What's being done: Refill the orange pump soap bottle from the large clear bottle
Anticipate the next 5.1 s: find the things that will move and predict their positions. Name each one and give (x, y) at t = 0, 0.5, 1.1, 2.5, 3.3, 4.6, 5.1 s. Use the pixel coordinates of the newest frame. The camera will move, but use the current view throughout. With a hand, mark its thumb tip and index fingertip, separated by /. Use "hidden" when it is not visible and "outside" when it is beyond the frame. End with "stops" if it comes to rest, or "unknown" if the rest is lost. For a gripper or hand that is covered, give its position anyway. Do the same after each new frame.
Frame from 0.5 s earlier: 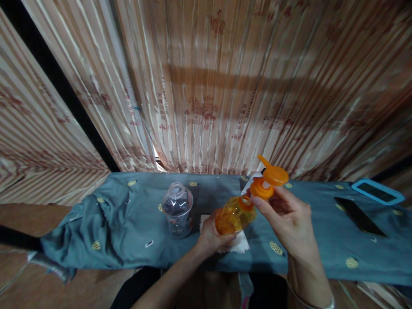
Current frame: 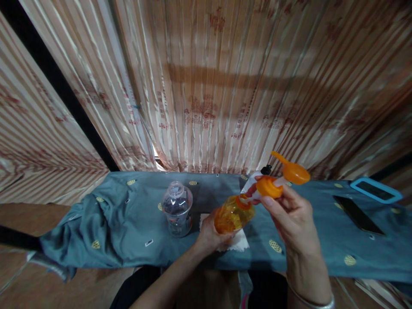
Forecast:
orange pump head with tube: (269, 187) (284, 185) (269, 195) hidden (268, 223) (266, 226) (266, 226)
left hand: (238, 234)/(229, 211) (237, 235)/(228, 210) (236, 242)/(231, 216) (231, 235)/(225, 212) (230, 237)/(226, 209) (185, 220)/(159, 199) (189, 217)/(174, 204)
right hand: (257, 194)/(258, 181) (270, 190)/(268, 180) (254, 206)/(261, 187) unknown

